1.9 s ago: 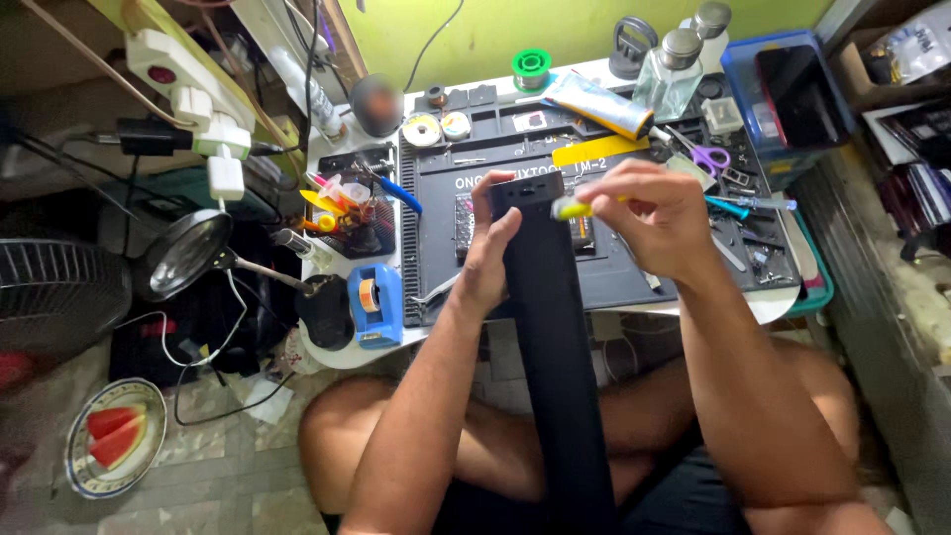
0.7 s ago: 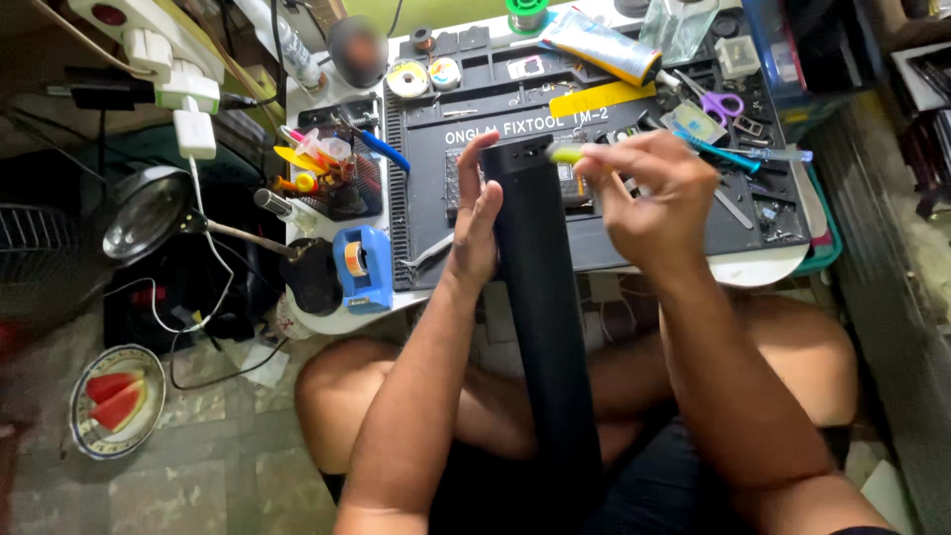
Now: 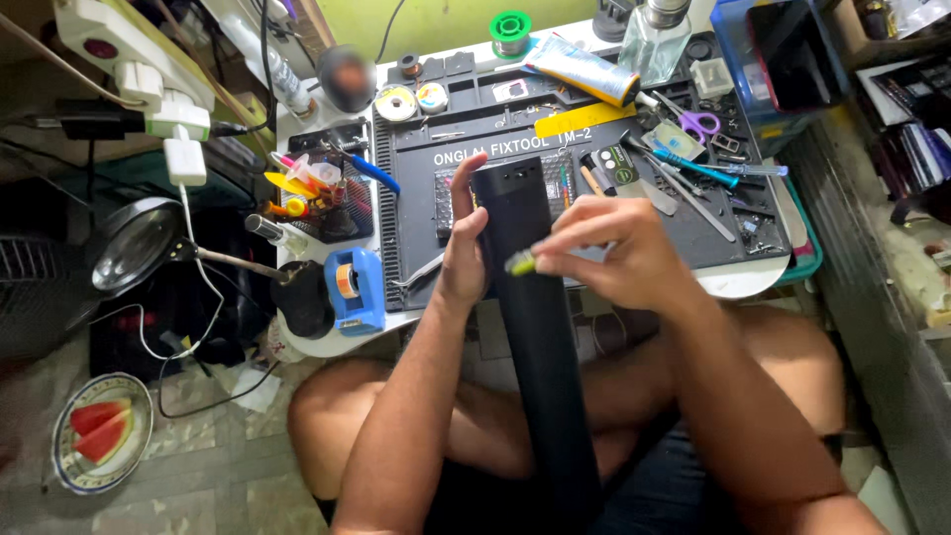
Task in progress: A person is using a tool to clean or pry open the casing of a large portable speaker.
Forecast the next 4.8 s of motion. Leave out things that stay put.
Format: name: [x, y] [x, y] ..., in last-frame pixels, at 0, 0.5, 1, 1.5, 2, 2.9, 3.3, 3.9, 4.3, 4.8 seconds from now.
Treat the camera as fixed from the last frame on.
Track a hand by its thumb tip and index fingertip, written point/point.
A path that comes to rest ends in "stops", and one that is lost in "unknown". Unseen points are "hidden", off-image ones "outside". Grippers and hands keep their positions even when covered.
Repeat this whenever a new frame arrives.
yellow-green toothbrush: [547, 256] [568, 197] [572, 176] [578, 166] [539, 205] [554, 259] [547, 306] [548, 290] [591, 174] [583, 182]
left hand: [481, 208]/[481, 154] [480, 211]/[483, 156] [484, 200]/[487, 160] [484, 200]/[488, 164] [485, 202]/[488, 166] [491, 206]/[486, 159] [496, 207]/[491, 159] [505, 215]/[486, 157] [511, 237]/[477, 158] [483, 243]/[456, 139]
right hand: [531, 261]/[534, 255] [557, 200]/[560, 193] [562, 179]/[572, 167] [567, 165]/[573, 160] [524, 206]/[532, 200] [540, 254]/[546, 259] [531, 314]/[546, 313] [529, 292]/[547, 295] [582, 175]/[588, 180] [571, 176]/[578, 183]

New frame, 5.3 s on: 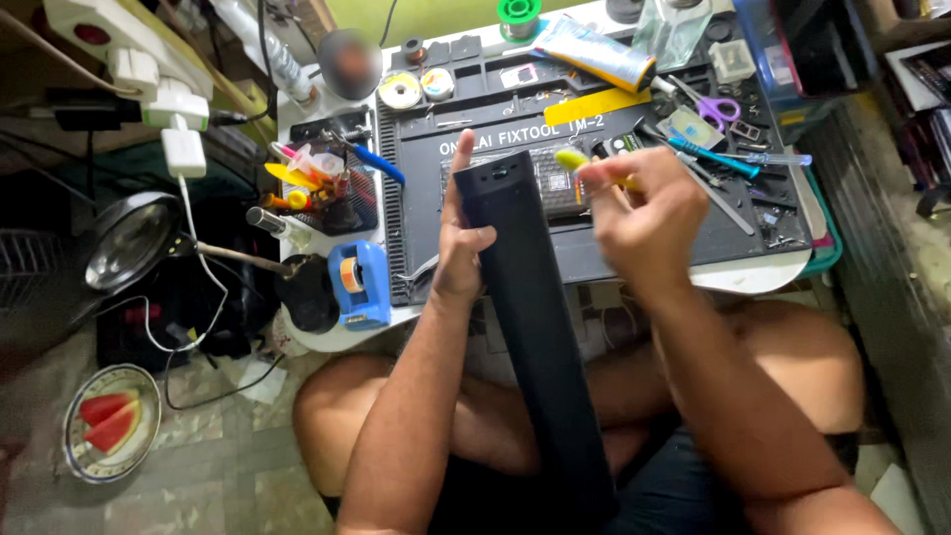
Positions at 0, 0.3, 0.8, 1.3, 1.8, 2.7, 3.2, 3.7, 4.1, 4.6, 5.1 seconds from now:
long black portable speaker: [538, 333] [539, 331] [540, 302] [517, 246] [511, 244] [517, 239] [527, 234] [526, 234] [528, 244] [531, 232] [525, 245]
yellow-green toothbrush: [596, 169] [559, 242] [561, 204] [582, 141] [563, 198] [573, 183] [582, 195] [571, 200] [573, 202] [616, 186] [609, 193]
left hand: [497, 239]/[468, 130] [482, 216]/[461, 144] [449, 164]/[499, 142] [486, 171]/[550, 181] [491, 191]/[510, 163] [501, 179]/[509, 144] [522, 167]/[452, 113] [537, 186]/[479, 122] [539, 186]/[482, 127] [507, 182]/[478, 121] [482, 184]/[539, 200]
right hand: [583, 168]/[597, 174] [522, 300]/[545, 263] [514, 225]/[513, 202] [603, 135]/[571, 160] [557, 211]/[544, 178] [559, 188]/[558, 172] [553, 197]/[538, 177] [546, 203]/[532, 201] [549, 202]/[541, 169] [561, 189]/[560, 156] [559, 204]/[556, 155]

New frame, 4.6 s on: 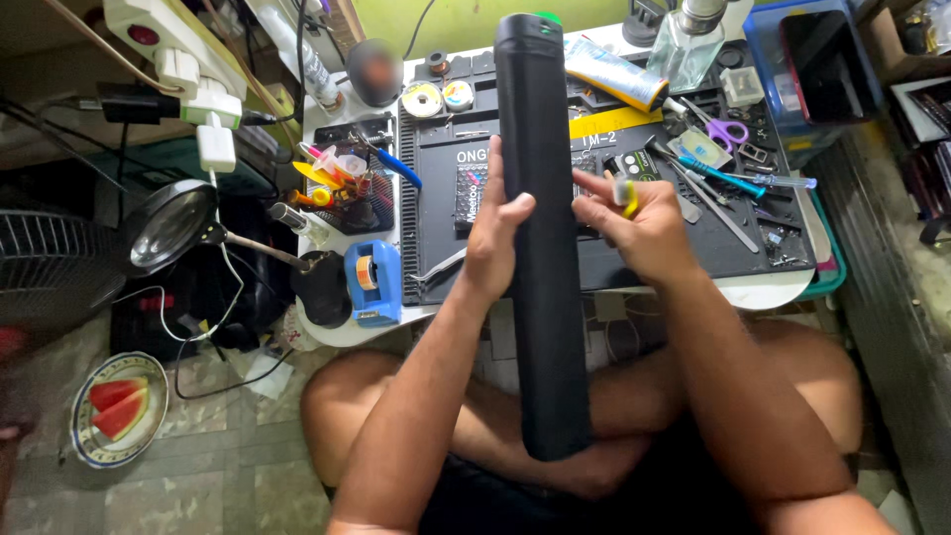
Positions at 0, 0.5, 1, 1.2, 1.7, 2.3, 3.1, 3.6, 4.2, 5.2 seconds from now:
yellow-green toothbrush: [629, 198] [621, 205] [586, 239] [576, 236] [571, 251] [603, 182] [594, 193] [591, 198] [573, 256] [590, 205]
left hand: [525, 189]/[499, 130] [501, 189]/[554, 206] [497, 190]/[536, 197] [497, 199]/[536, 195] [498, 198]/[505, 148] [524, 189]/[497, 130] [544, 189]/[500, 126] [522, 187]/[494, 127] [516, 190]/[497, 130] [546, 195]/[517, 141]
right hand: [575, 199]/[576, 167] [573, 212]/[572, 165] [578, 240]/[567, 230] [569, 234]/[566, 240] [561, 253]/[556, 247] [599, 179]/[595, 172] [581, 187]/[576, 182] [585, 197]/[578, 194] [562, 259]/[560, 250] [588, 194]/[582, 202]

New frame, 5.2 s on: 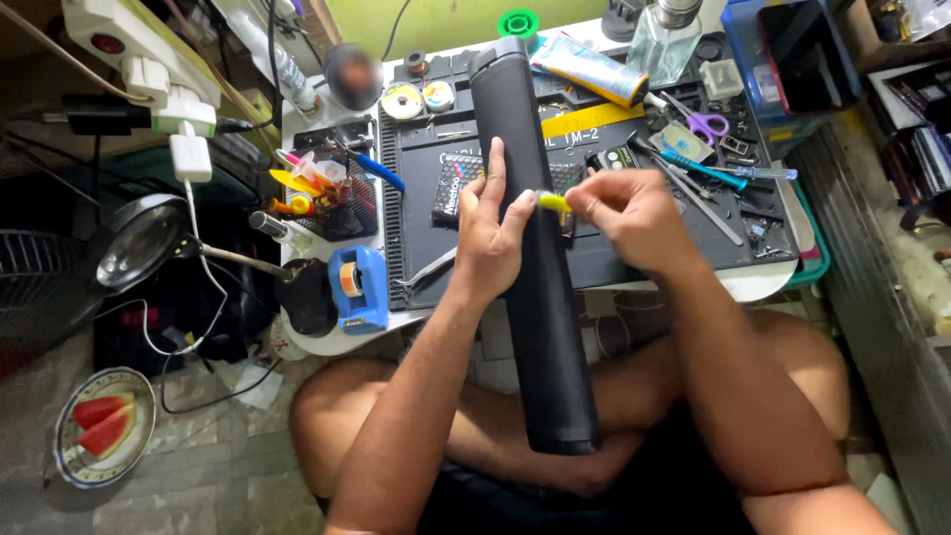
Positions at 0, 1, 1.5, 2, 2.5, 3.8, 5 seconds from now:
long black portable speaker: [533, 250] [535, 252] [533, 251] [548, 253] [543, 257] [546, 259] [536, 272]
yellow-green toothbrush: [571, 205] [564, 247] [553, 260] [572, 211] [587, 189] [608, 173] [569, 218]
left hand: [526, 197]/[496, 143] [528, 192]/[493, 131] [519, 190]/[496, 133] [515, 208]/[481, 149] [513, 193]/[470, 137] [529, 197]/[492, 134] [533, 222]/[483, 140]
right hand: [568, 194]/[562, 203] [562, 254]/[544, 233] [549, 263]/[531, 251] [530, 243]/[558, 173] [575, 213]/[570, 155] [601, 179]/[595, 163] [558, 224]/[557, 208]

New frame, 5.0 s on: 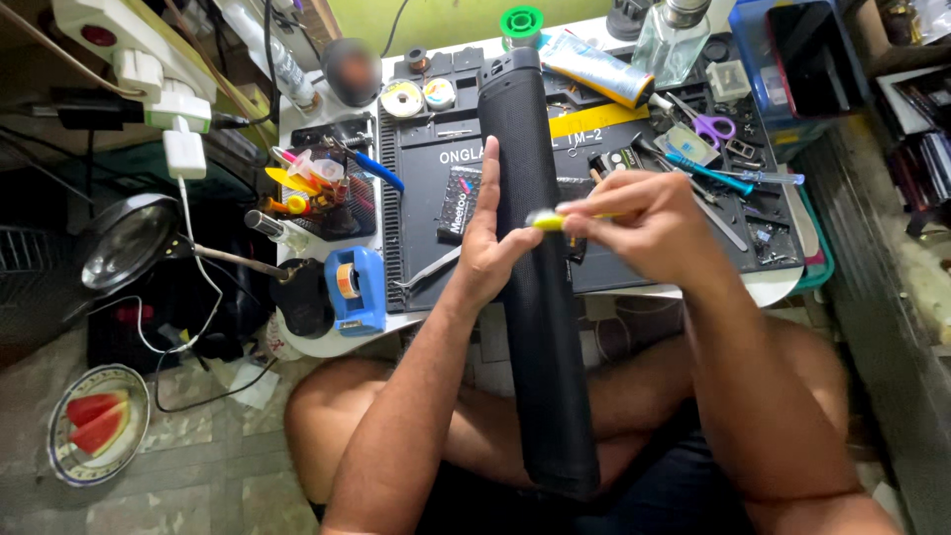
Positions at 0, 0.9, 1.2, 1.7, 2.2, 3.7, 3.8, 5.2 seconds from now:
yellow-green toothbrush: [572, 221] [595, 119] [594, 219] [587, 209] [621, 151] [586, 218] [561, 272] [552, 250]
left hand: [535, 225]/[485, 140] [550, 232]/[494, 144] [515, 199]/[492, 139] [518, 204]/[500, 141] [508, 206]/[494, 141] [497, 194]/[465, 145] [477, 191]/[453, 151] [485, 189]/[451, 146]
right hand: [561, 227]/[560, 210] [584, 112]/[588, 112] [590, 216]/[588, 215] [574, 207]/[578, 208] [613, 155]/[612, 153] [576, 218]/[579, 221] [551, 282]/[555, 279] [511, 299]/[552, 235]

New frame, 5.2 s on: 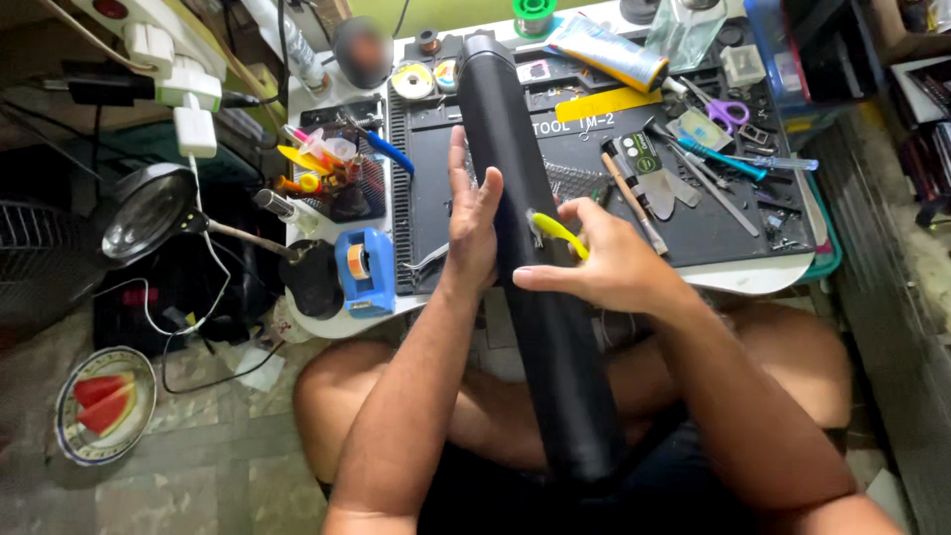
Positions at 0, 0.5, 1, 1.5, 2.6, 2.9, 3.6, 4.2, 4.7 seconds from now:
long black portable speaker: [535, 260] [523, 202] [528, 212] [528, 210] stops
yellow-green toothbrush: [560, 233] [585, 186] [568, 295] [570, 276] [590, 178] [582, 246] [562, 237] [570, 237] [590, 205]
left hand: [494, 171]/[459, 128] [490, 169]/[531, 164] [484, 164]/[509, 144] [491, 168]/[494, 126] [491, 167]/[527, 176] [488, 166]/[513, 166] [487, 170]/[509, 162] [505, 175]/[506, 154] [516, 176]/[503, 151]
right hand: [520, 280]/[560, 218] [552, 214]/[584, 142] [571, 298]/[553, 292] [569, 281]/[566, 296] [593, 188]/[573, 165] [584, 253]/[570, 247] [561, 239]/[562, 240] [564, 236]/[576, 246] [558, 229]/[578, 195]

